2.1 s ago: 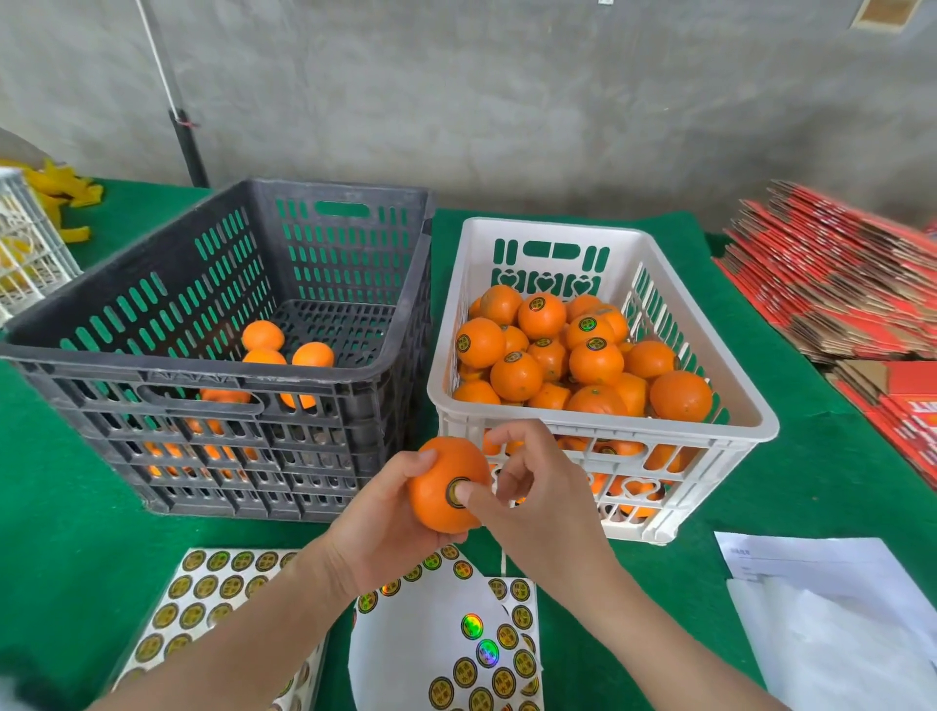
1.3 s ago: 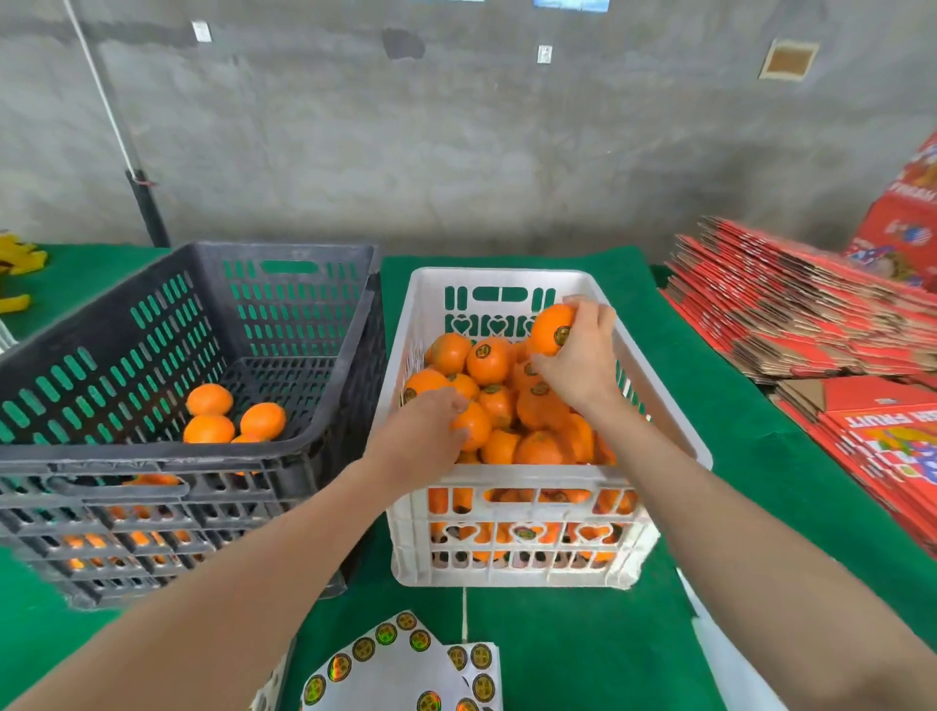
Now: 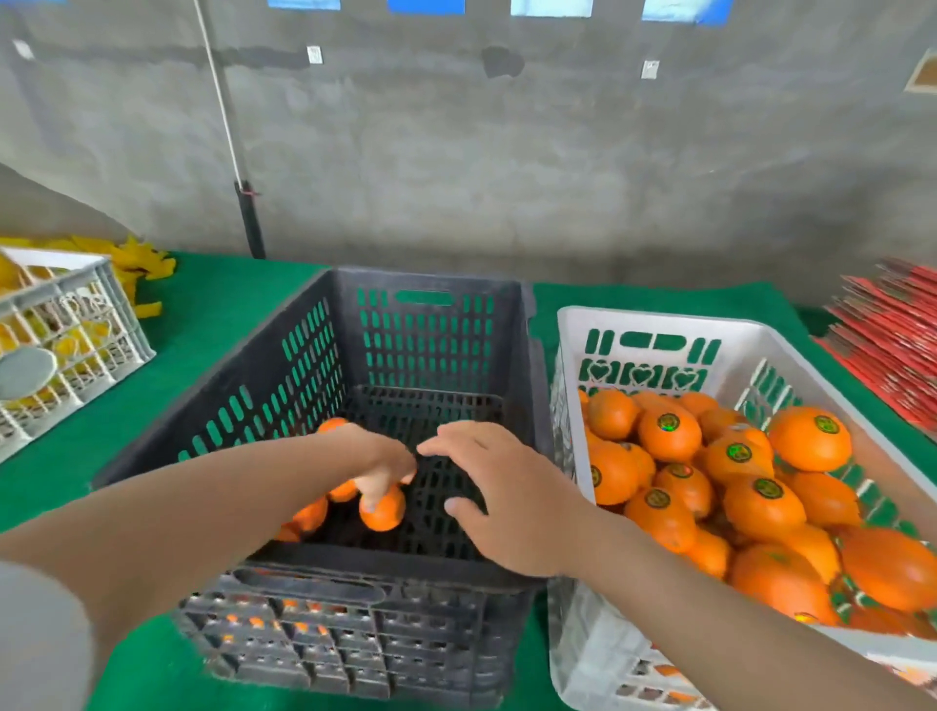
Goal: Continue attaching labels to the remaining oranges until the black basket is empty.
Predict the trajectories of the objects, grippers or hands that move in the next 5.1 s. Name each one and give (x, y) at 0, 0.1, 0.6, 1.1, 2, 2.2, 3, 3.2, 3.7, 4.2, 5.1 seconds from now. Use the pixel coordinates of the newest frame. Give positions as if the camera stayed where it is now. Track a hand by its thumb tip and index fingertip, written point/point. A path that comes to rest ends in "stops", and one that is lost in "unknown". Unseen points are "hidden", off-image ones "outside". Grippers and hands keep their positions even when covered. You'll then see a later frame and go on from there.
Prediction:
orange: (382, 507) (378, 511) (436, 411) (509, 531) outside outside outside outside outside outside (727, 382)
left hand: (378, 509)/(408, 472) (377, 527)/(402, 488) (435, 441)/(452, 403) (548, 604)/(520, 479) outside outside outside/(655, 701) outside outside outside/(725, 709) (553, 458)/(520, 414)
right hand: (443, 488)/(413, 430) (442, 486)/(414, 434) (469, 447)/(444, 421) (594, 525)/(576, 513) outside outside outside outside outside outside (726, 403)/(748, 353)

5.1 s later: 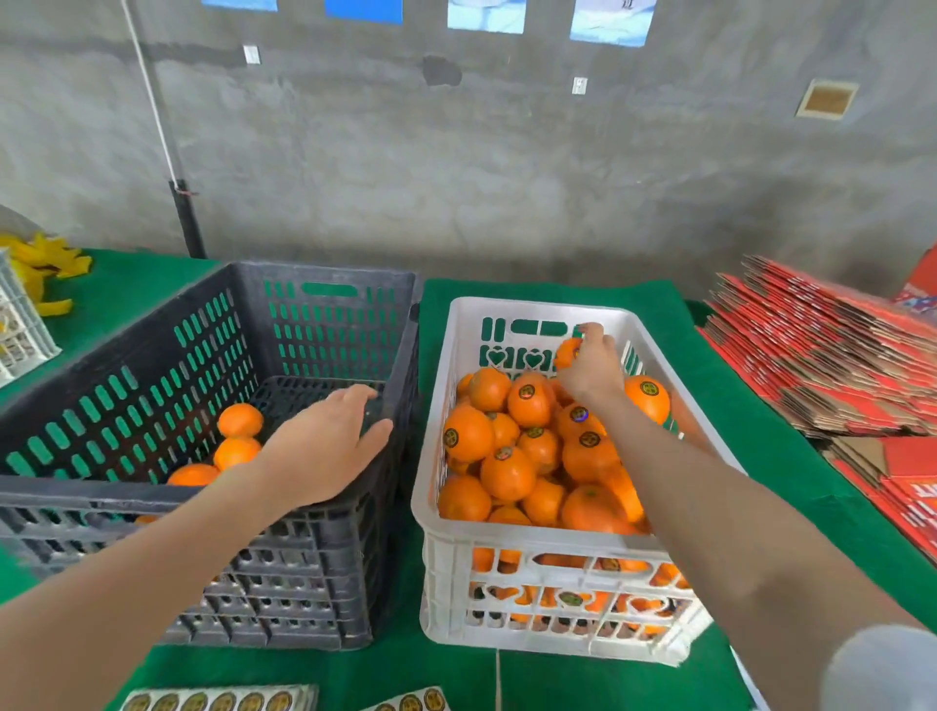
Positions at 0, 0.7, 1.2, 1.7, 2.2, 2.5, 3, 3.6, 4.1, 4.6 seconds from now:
orange: (574, 356) (560, 371) stops
orange: (287, 448) (287, 448) (287, 454) (251, 336) (350, 473) (359, 617) outside (390, 704) (398, 695) (402, 684)
partly used sticker sheet: (410, 702) (410, 702) (410, 702) (410, 702) (410, 702) (410, 702) outside outside outside outside
round holographic sticker: hidden hidden hidden hidden hidden hidden hidden hidden (446, 690) (476, 683)
left hand: (388, 415)/(370, 383) (244, 387)/(267, 379) (289, 466)/(307, 429) (255, 390)/(274, 303) (387, 534)/(363, 421) (392, 682)/(368, 563) outside outside/(438, 692) outside/(449, 671) outside/(437, 679)
right hand: (564, 372)/(582, 330) (279, 369)/(274, 331) (302, 420)/(298, 371) (312, 346)/(300, 304) (350, 514)/(377, 423) (444, 677)/(422, 642) (408, 681)/(392, 650) (431, 678)/(426, 670) (434, 690)/(448, 708) (482, 679)/(476, 694)

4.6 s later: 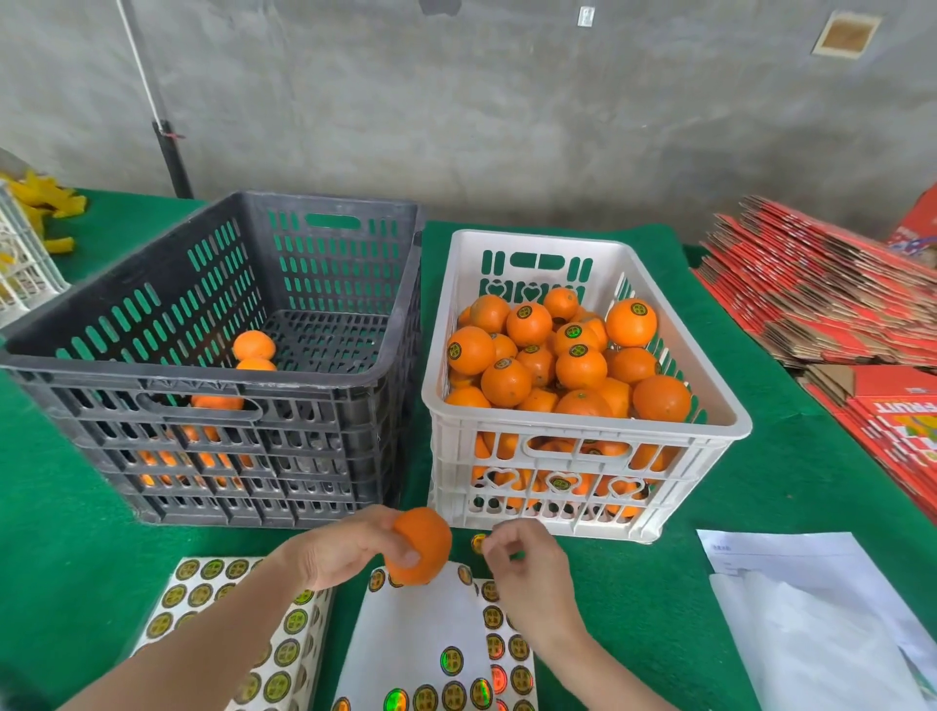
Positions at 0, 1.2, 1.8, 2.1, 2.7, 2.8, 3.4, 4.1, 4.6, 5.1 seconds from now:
orange: (417, 545) (489, 390) (535, 288) (514, 289) (471, 292) (471, 292) (471, 292) hidden hidden hidden
orange: (256, 365) (256, 365) (256, 365) (256, 365) (251, 387) (260, 379) (300, 284) (390, 521) (422, 537) (424, 538)
partly used sticker sheet: (414, 645) (414, 645) (414, 645) (414, 645) (414, 645) (414, 645) (414, 645) (414, 645) (442, 633) (410, 624)
round holographic sticker: (480, 544) (519, 408) hidden hidden hidden hidden hidden hidden hidden hidden
left hand: (421, 564)/(447, 543) (502, 376)/(506, 359) (426, 322)/(408, 291) (351, 301)/(367, 294) (249, 392)/(275, 361) (247, 388)/(290, 361) (321, 331)/(313, 256) (410, 541)/(402, 519) (437, 548)/(446, 536) (430, 547)/(450, 542)
right hand: (486, 542)/(481, 551) (449, 425)/(499, 333) (521, 294)/(555, 277) (462, 235)/(478, 206) (314, 319)/(307, 293) (321, 312)/(313, 288) (366, 284)/(344, 272) (435, 565)/(444, 568) (447, 537)/(444, 538) (460, 545)/(456, 554)

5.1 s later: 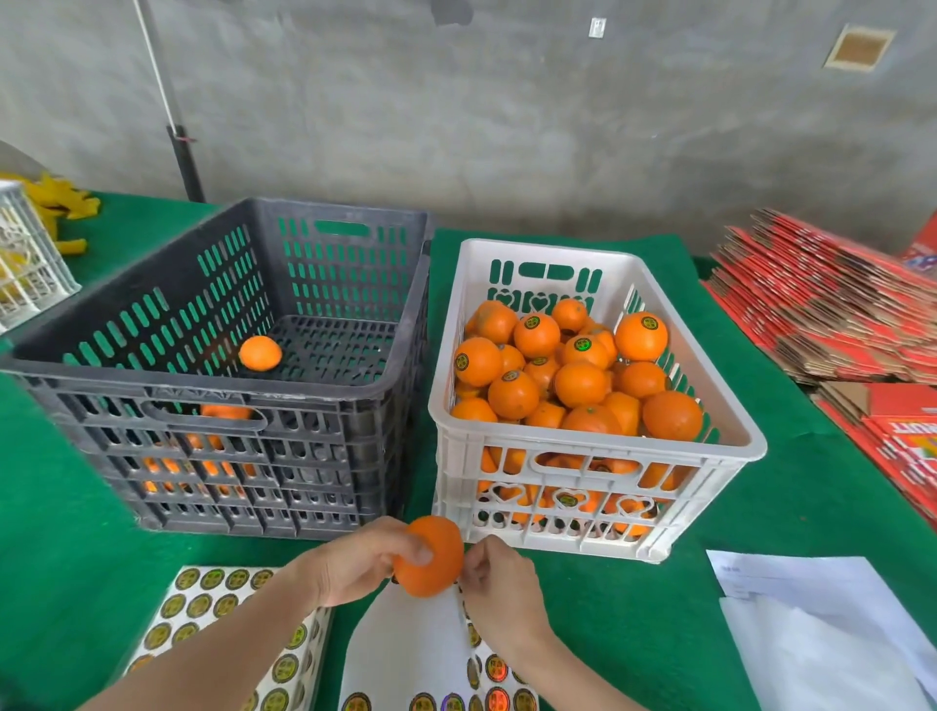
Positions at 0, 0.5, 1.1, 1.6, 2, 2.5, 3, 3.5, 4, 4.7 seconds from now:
orange: (427, 556) (416, 526) (430, 493) (440, 469) (447, 464) (451, 464) (488, 408) (542, 302) (512, 303) (512, 303)
round holographic sticker: hidden (473, 522) (446, 509) (486, 455) (470, 470) (464, 467) (516, 429) hidden hidden hidden
left hand: (433, 565)/(454, 559) (421, 547)/(444, 515) (434, 494)/(469, 462) (416, 444)/(466, 449) (461, 488)/(471, 433) (447, 443)/(475, 432) (469, 370)/(491, 364) (496, 387)/(508, 382) (365, 293)/(385, 294) (252, 403)/(261, 377)
right hand: (464, 562)/(460, 572) (476, 524)/(471, 535) (444, 496)/(451, 505) (486, 446)/(469, 440) (466, 461)/(467, 476) (457, 459)/(472, 461) (448, 441)/(497, 358) (530, 305)/(564, 276) (362, 271)/(357, 256) (323, 310)/(317, 297)

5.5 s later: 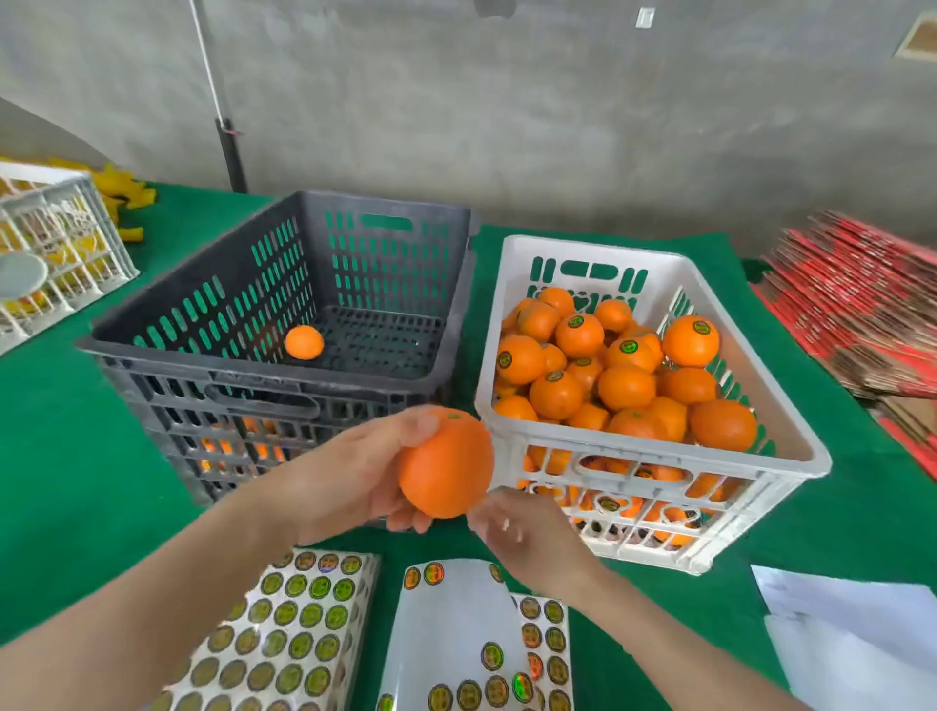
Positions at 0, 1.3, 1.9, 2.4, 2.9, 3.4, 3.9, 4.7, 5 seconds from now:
orange: (445, 462) (475, 572) (469, 552) (474, 552) (473, 556) (450, 525) (472, 520) (570, 436) (678, 366)
partly used sticker sheet: (457, 641) (541, 692) (500, 690) (509, 695) (511, 693) (521, 644) stops
round holographic sticker: hidden hidden hidden (501, 589) (503, 595) (519, 548) (491, 541) (604, 459) hidden
left hand: (443, 423)/(479, 432) (500, 591)/(506, 569) (487, 564)/(494, 528) (493, 561)/(498, 529) (494, 566)/(496, 532) (463, 563)/(481, 499) (481, 552)/(504, 490) (537, 381)/(546, 397) (530, 400)/(543, 368)
right hand: (478, 521)/(460, 515) (511, 567)/(503, 563) (498, 556)/(503, 556) (507, 571)/(503, 565) (511, 576)/(509, 586) (520, 551)/(515, 560) (488, 526)/(497, 537) (525, 466)/(579, 385) (668, 382)/(700, 324)

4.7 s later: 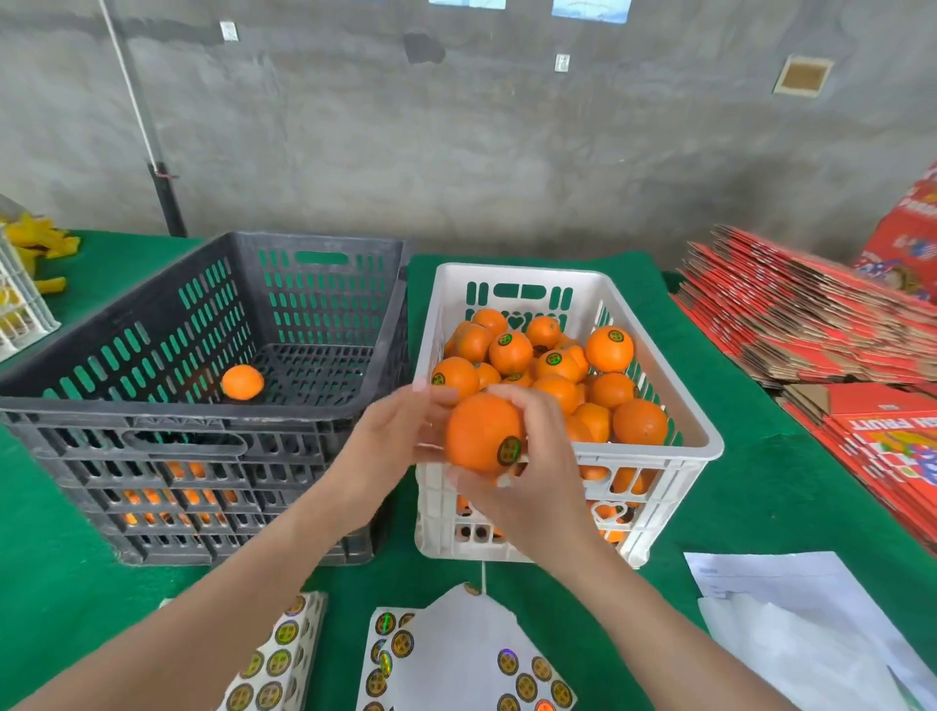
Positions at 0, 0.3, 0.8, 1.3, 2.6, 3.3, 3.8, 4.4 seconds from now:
orange: (485, 434) (596, 365) (603, 379) stops
orange: (242, 383) (242, 383) (233, 379) (226, 376) (352, 388) (355, 564) (388, 570) (393, 546)
partly used sticker sheet: (471, 657) (471, 657) (471, 657) (471, 657) (471, 657) (473, 695) (459, 660) (441, 673)
left hand: (445, 385)/(464, 401) (459, 408)/(470, 377) (299, 284)/(330, 269) (231, 380)/(254, 363) (338, 372)/(384, 390) (380, 586)/(381, 557) (401, 579)/(412, 558) (406, 591)/(419, 534)
right hand: (441, 464)/(483, 385) (586, 381)/(609, 325) (368, 338)/(360, 302) (277, 371)/(247, 337) (346, 437)/(352, 344) (420, 638)/(418, 610) (425, 565)/(428, 542) (436, 561)/(439, 562)

